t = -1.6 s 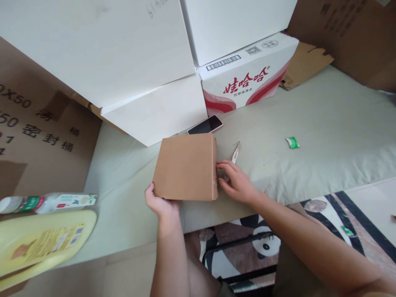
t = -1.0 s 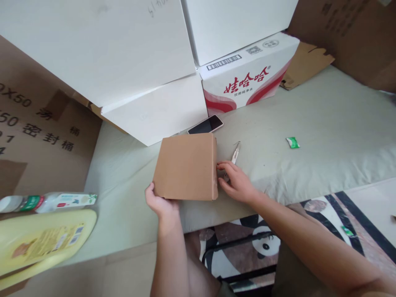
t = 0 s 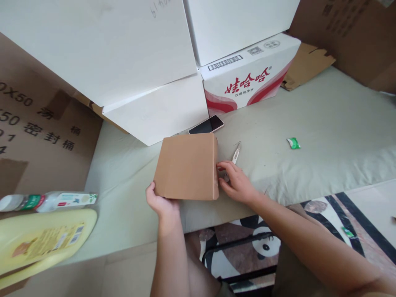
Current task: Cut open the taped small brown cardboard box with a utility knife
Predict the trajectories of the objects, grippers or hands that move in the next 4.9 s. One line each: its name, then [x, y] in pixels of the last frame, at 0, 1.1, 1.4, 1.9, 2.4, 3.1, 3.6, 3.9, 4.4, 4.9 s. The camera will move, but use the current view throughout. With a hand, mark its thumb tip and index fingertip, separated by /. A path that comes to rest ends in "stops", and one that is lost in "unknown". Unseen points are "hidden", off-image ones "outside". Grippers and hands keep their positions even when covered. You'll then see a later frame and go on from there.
small brown cardboard box: [187, 167] [183, 152] [186, 155] [191, 159] [191, 158] [195, 155] [196, 153] [198, 153] [200, 152] [205, 155]
white utility knife: [235, 158] [235, 158] [234, 161] [239, 164] [239, 181] [251, 176] [255, 162] stops
left hand: [152, 182]/[159, 177] [153, 179]/[157, 177] [152, 180]/[156, 178] [157, 177]/[161, 176] [159, 176]/[163, 176] [162, 174]/[165, 178] [162, 173]/[165, 173] [164, 172]/[168, 173] [166, 172]/[169, 173] [168, 172]/[171, 172]
right hand: [221, 179]/[215, 168] [218, 186]/[217, 161] [228, 168]/[227, 162] [237, 169]/[232, 162] [229, 174]/[226, 180] [245, 178]/[246, 184] [227, 178]/[225, 160] [227, 177]/[224, 159] [230, 171]/[221, 173] [232, 178]/[227, 173]

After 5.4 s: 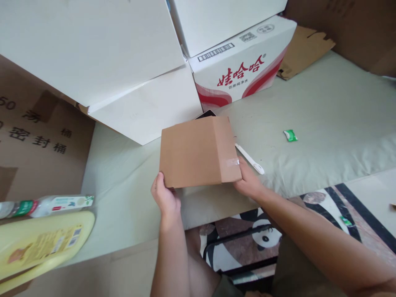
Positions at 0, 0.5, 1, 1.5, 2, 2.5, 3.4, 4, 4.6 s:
right hand: [228, 174]/[221, 171] [229, 174]/[221, 172] [229, 174]/[221, 171] [229, 174]/[217, 165] [229, 174]/[216, 164] [229, 174]/[217, 165] [230, 175]/[217, 170] [229, 176]/[219, 171] [223, 176]/[224, 170]

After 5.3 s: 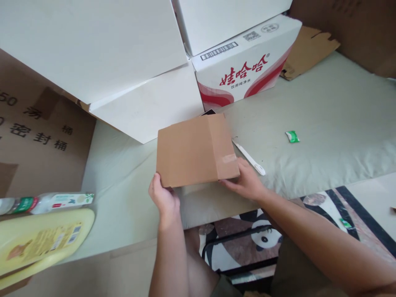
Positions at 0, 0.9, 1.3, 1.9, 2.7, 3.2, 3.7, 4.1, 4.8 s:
small brown cardboard box: [196, 151] hidden hidden hidden [186, 156] [183, 158] [184, 160] [186, 160] [185, 156]
white utility knife: [249, 158] [246, 153] [235, 188] [244, 201] [240, 200] [241, 202] [241, 202] [247, 206] [248, 204]
right hand: [220, 178]/[223, 168] [243, 158]/[245, 149] [237, 185]/[227, 178] [224, 188]/[224, 190] [225, 187]/[218, 176] [225, 190]/[217, 180] [225, 190]/[217, 182] [229, 193]/[219, 187] [230, 194]/[222, 189]

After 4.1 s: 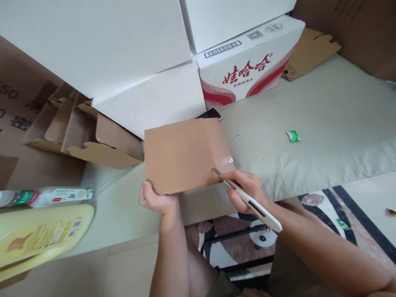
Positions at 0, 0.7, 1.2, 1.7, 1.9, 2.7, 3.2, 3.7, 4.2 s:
small brown cardboard box: [187, 156] [187, 153] [188, 152] [188, 151] [188, 150] [191, 147] [189, 148] [182, 145] [185, 141]
white utility knife: [248, 200] [250, 198] [251, 195] [249, 194] [246, 194] [242, 195] [245, 184] [234, 169] [227, 165]
left hand: [147, 184]/[154, 193] [148, 179]/[153, 185] [148, 178]/[153, 181] [149, 177]/[153, 180] [150, 175]/[154, 178] [154, 172]/[158, 175] [151, 174]/[154, 173] [144, 177]/[151, 173] [146, 171]/[152, 168]
right hand: [230, 189]/[221, 183] [232, 189]/[224, 185] [232, 185]/[225, 181] [231, 184]/[224, 179] [230, 184]/[223, 179] [227, 186]/[221, 180] [234, 172]/[229, 167] [238, 164]/[230, 151] [231, 163]/[233, 143]

